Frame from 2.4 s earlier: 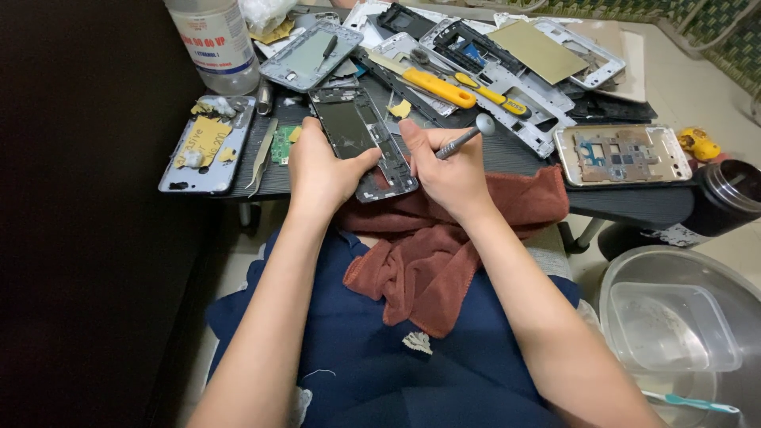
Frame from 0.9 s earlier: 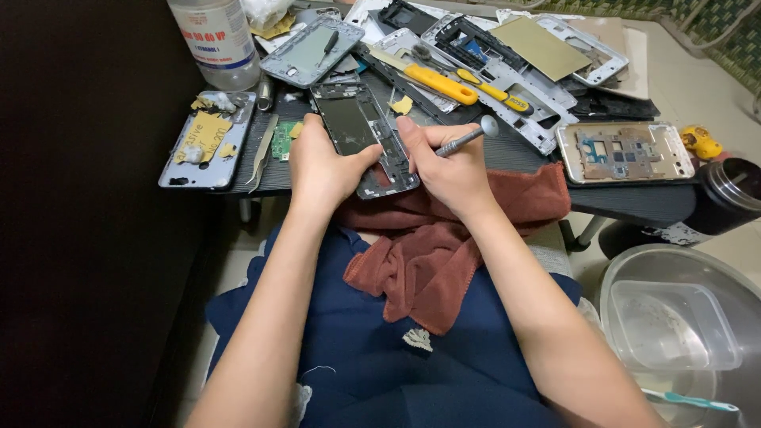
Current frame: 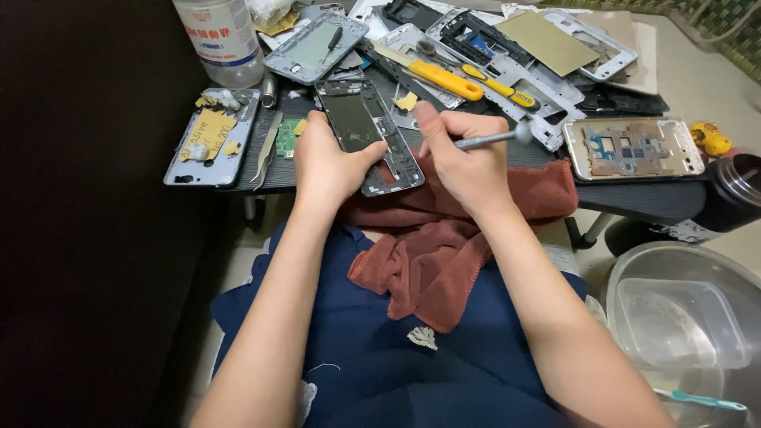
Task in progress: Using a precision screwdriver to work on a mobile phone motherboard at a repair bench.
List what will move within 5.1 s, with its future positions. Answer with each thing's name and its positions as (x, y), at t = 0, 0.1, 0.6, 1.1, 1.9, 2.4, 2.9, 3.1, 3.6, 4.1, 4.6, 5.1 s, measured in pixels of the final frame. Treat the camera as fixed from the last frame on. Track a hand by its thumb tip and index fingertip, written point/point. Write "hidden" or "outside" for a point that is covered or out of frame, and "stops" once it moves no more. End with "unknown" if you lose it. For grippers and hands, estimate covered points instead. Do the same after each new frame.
grey precision screwdriver: (480, 141) (501, 137) (467, 149) (466, 155) (463, 155) (474, 152) (463, 155) (462, 154) (467, 156) (465, 155) (464, 154) (469, 158)
right hand: (415, 102)/(417, 156) (439, 94)/(427, 156) (400, 130)/(409, 165) (404, 127)/(412, 170) (403, 130)/(412, 169) (414, 121)/(416, 164) (405, 128)/(414, 171) (405, 129)/(412, 170) (415, 126)/(416, 177) (406, 130)/(414, 176) (405, 129)/(414, 172) (416, 124)/(415, 168)

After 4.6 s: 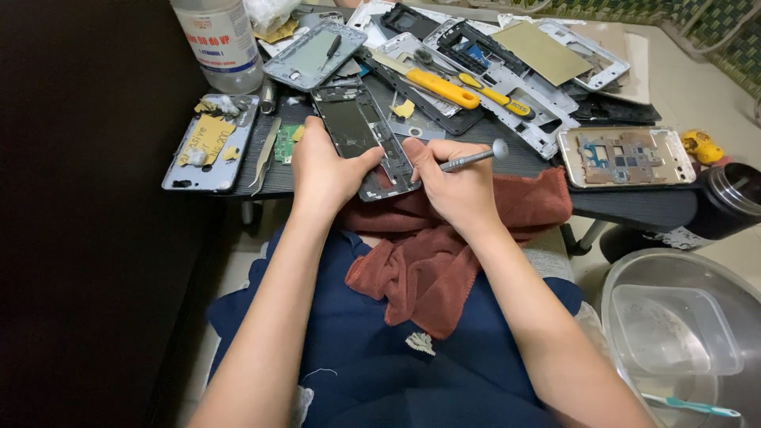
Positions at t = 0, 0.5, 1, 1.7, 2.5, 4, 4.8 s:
right hand: (402, 137)/(410, 179) (413, 131)/(412, 174) (407, 136)/(413, 183) (404, 140)/(412, 182) (415, 126)/(412, 168) (407, 136)/(414, 185) (399, 144)/(412, 180)

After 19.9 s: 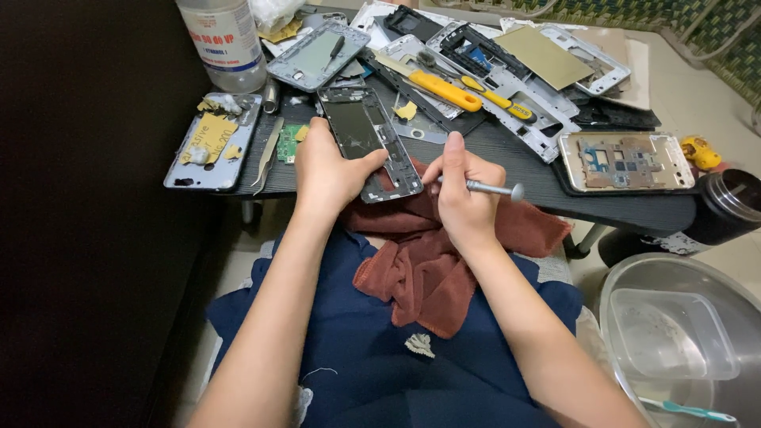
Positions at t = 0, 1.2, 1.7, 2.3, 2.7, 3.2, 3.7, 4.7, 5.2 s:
grey precision screwdriver: (474, 185) (472, 188) (476, 189) (477, 183) (474, 181) (471, 138) (420, 115) (408, 121) (410, 124)
right hand: (453, 137)/(421, 180) (450, 135)/(421, 183) (439, 142)/(422, 187) (447, 133)/(422, 184) (446, 131)/(422, 175) (424, 102)/(422, 112) (396, 84)/(391, 102) (398, 109)/(388, 108) (399, 108)/(390, 110)

